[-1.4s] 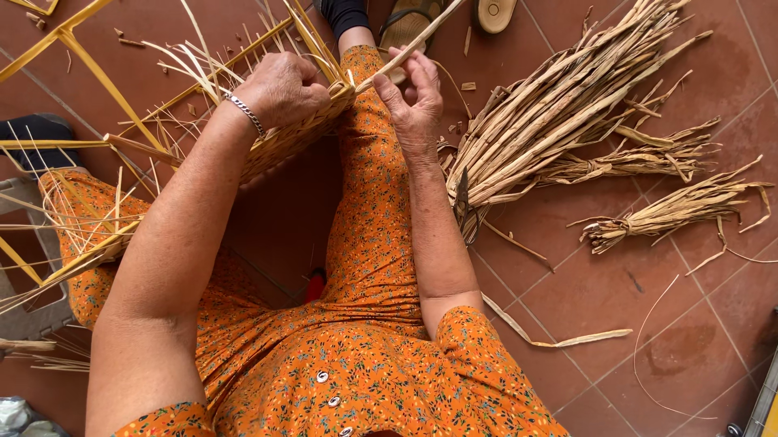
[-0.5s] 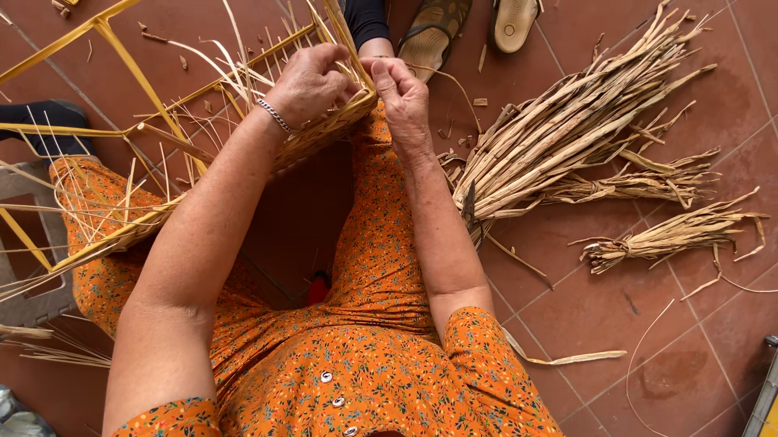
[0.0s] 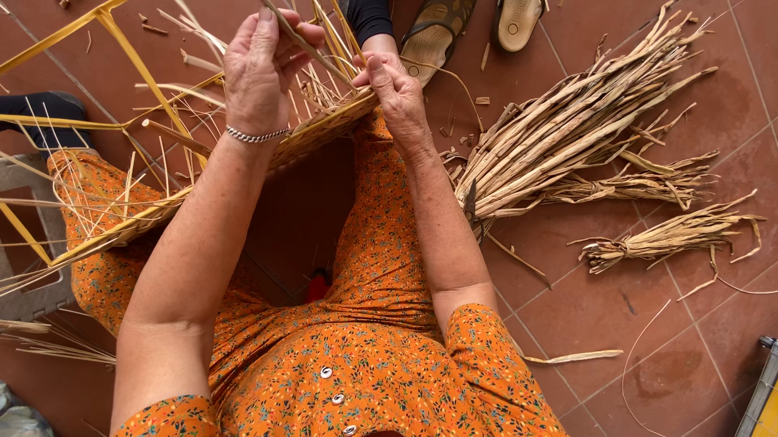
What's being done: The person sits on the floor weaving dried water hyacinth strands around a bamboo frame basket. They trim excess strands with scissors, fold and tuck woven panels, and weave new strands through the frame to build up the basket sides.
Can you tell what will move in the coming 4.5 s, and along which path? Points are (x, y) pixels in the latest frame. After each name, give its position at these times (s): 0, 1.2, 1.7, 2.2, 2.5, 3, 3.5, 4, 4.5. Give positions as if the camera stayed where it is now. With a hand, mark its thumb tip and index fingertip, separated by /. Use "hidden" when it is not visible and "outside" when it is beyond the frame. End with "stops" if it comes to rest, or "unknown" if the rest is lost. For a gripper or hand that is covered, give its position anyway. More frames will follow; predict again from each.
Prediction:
dried water hyacinth strand: (306, 46) (358, 94) (358, 93) (360, 93) (369, 114) (389, 142) (358, 175) (336, 179) (320, 175)
left hand: outside (358, 86)/(355, 87) (371, 94)/(348, 86) (363, 88)/(372, 69) (366, 115)/(360, 31) (357, 100)/(348, 85) (367, 96)/(365, 81) (374, 87)/(368, 85) (345, 107)/(344, 91)
right hand: (358, 25)/(334, 66) (348, 82)/(370, 60) (346, 81)/(381, 62) (348, 95)/(363, 91) (378, 116)/(389, 124) (432, 189)/(435, 194) (374, 196)/(366, 205) (325, 151)/(335, 164) (343, 167)/(336, 159)

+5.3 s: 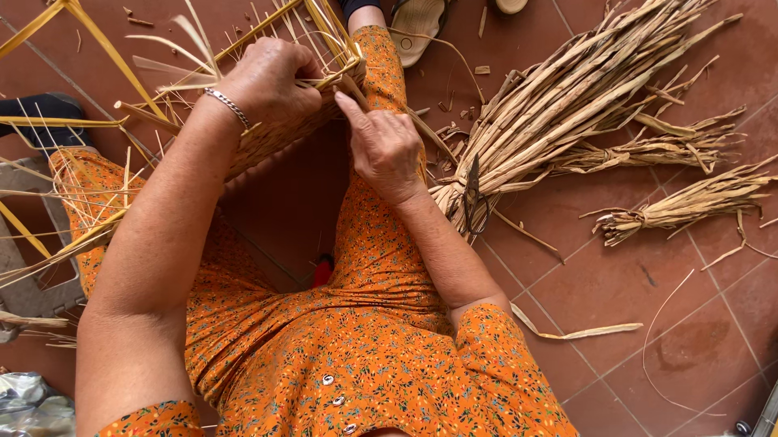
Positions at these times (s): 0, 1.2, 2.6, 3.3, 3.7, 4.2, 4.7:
left hand: (319, 88)/(323, 78) (333, 106)/(330, 86) (317, 67)/(337, 74) (325, 77)/(343, 78) (337, 84)/(346, 78) stops
right hand: (355, 116)/(341, 84) (337, 107)/(315, 70) (322, 72)/(331, 78) (324, 66)/(327, 73) (323, 75)/(336, 66) (323, 62)/(343, 61) (323, 59)/(348, 68)

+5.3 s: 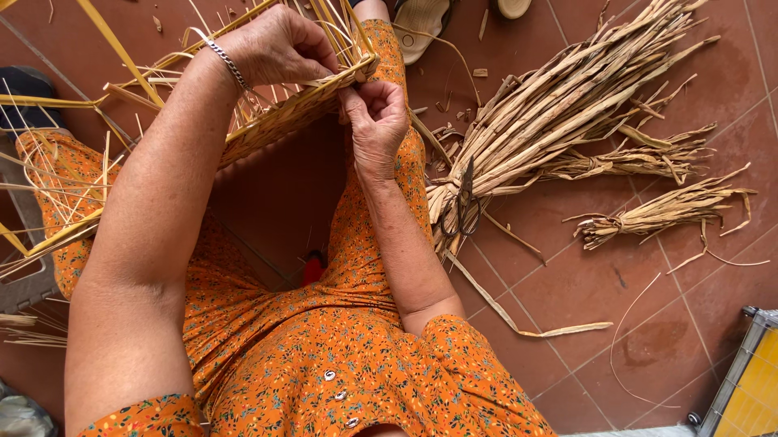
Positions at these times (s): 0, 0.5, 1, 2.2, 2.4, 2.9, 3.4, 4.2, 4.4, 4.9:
yellow basket frame with woven panel: (182, 102) (181, 103) (185, 103) (191, 101) (191, 100) (187, 100) (186, 96) (187, 95) (194, 93) (167, 104)
dried water hyacinth strand: (348, 80) (347, 81) (351, 80) (356, 80) (355, 79) (353, 81) (339, 99) (288, 75) (276, 76) hidden
left hand: (352, 84)/(357, 72) (354, 83)/(355, 73) (353, 98)/(343, 74) (347, 82)/(355, 77) (352, 82)/(354, 73) (315, 65)/(310, 65) (305, 71)/(294, 72) (241, 69)/(222, 48) (232, 52)/(211, 32) (195, 143)/(200, 142)
right hand: (339, 61)/(359, 61) (341, 74)/(349, 61) (339, 67)/(358, 73) (343, 66)/(359, 70) (341, 66)/(357, 67) (363, 74)/(376, 64) (345, 88)/(352, 83) (328, 67)/(329, 33) (324, 66)/(317, 42) (332, 65)/(335, 48)

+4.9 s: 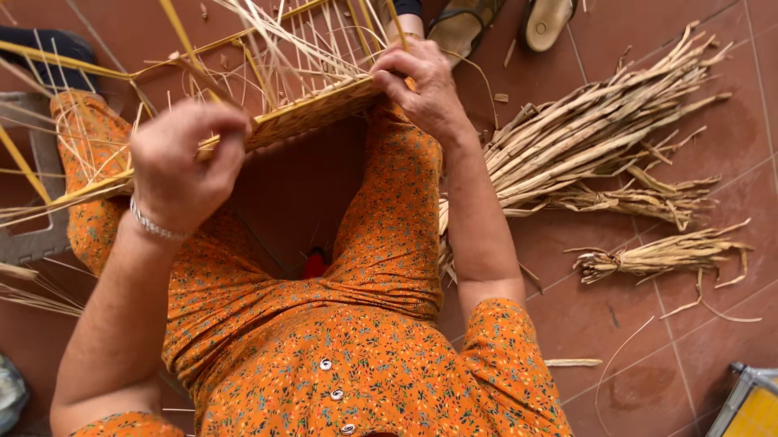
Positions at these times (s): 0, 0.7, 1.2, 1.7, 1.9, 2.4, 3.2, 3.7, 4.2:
yellow basket frame with woven panel: (213, 85) (205, 87) (176, 60) (176, 60) (135, 47) (164, 48) (147, 42) (160, 40) (189, 42)
left hand: (235, 124)/(240, 123) (271, 106)/(264, 101) (181, 196)/(146, 192) (149, 132)/(90, 69) (147, 95)/(97, 44) (145, 85)/(130, 84) (135, 153)/(122, 150) (139, 171)/(123, 150) (124, 140)/(110, 112)
right hand: (370, 72)/(375, 56) (364, 79)/(362, 48) (327, 102)/(329, 64) (153, 128)/(128, 46) (126, 145)/(97, 43) (162, 117)/(167, 60) (168, 145)/(156, 133) (174, 149)/(171, 145) (192, 139)/(193, 144)

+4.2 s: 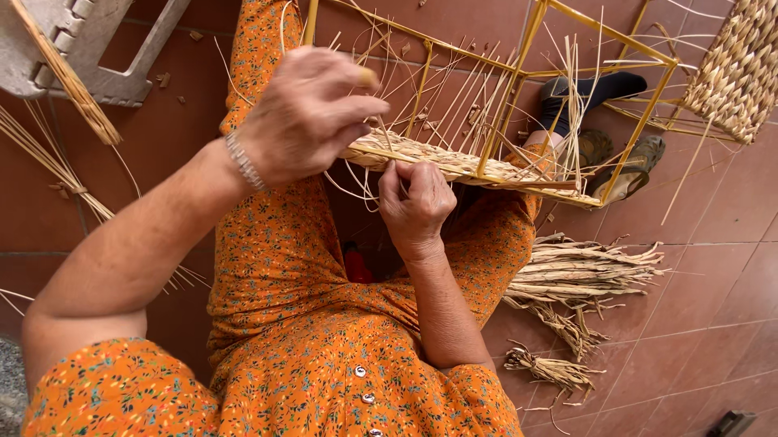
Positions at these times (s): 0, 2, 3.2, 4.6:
yellow basket frame with woven panel: (468, 109) (466, 106) (471, 106) (464, 144)
left hand: (368, 144)/(380, 119) (342, 97)/(334, 40) (361, 154)/(345, 144) (354, 218)/(351, 207)
right hand: (395, 161)/(402, 171) (435, 155)/(441, 153) (389, 163)/(401, 133) (378, 260)/(380, 262)

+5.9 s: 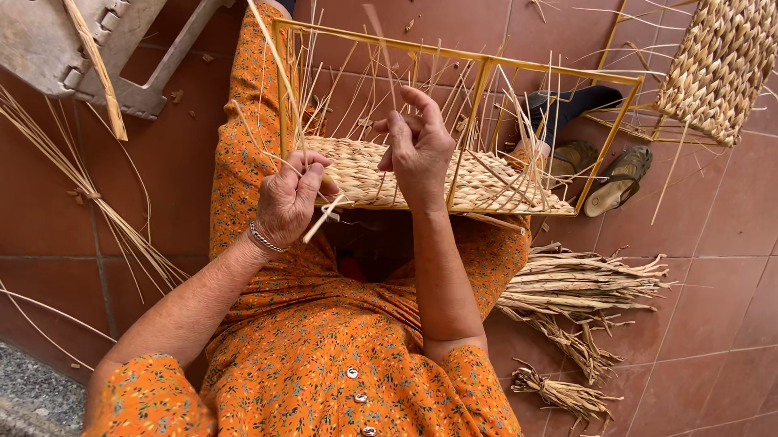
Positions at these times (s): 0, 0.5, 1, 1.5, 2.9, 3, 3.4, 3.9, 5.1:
yellow basket frame with woven panel: (444, 131) (448, 131) (445, 135) (443, 130) (446, 120) (447, 120) (450, 126) (451, 130) (445, 113)
left hand: (317, 167)/(322, 164) (327, 168)/(328, 164) (371, 241)/(376, 223) (380, 209)/(386, 201) (396, 202)/(398, 180) (384, 222)/(393, 198) (320, 197)/(306, 174) (324, 197)/(317, 162) (340, 140)/(341, 139)
right hand: (395, 116)/(404, 88) (402, 200)/(404, 190) (414, 199)/(413, 198) (389, 215)/(391, 219) (409, 131)/(409, 129) (412, 134)/(414, 131) (430, 189)/(439, 181) (364, 212)/(354, 199) (399, 145)/(407, 143)

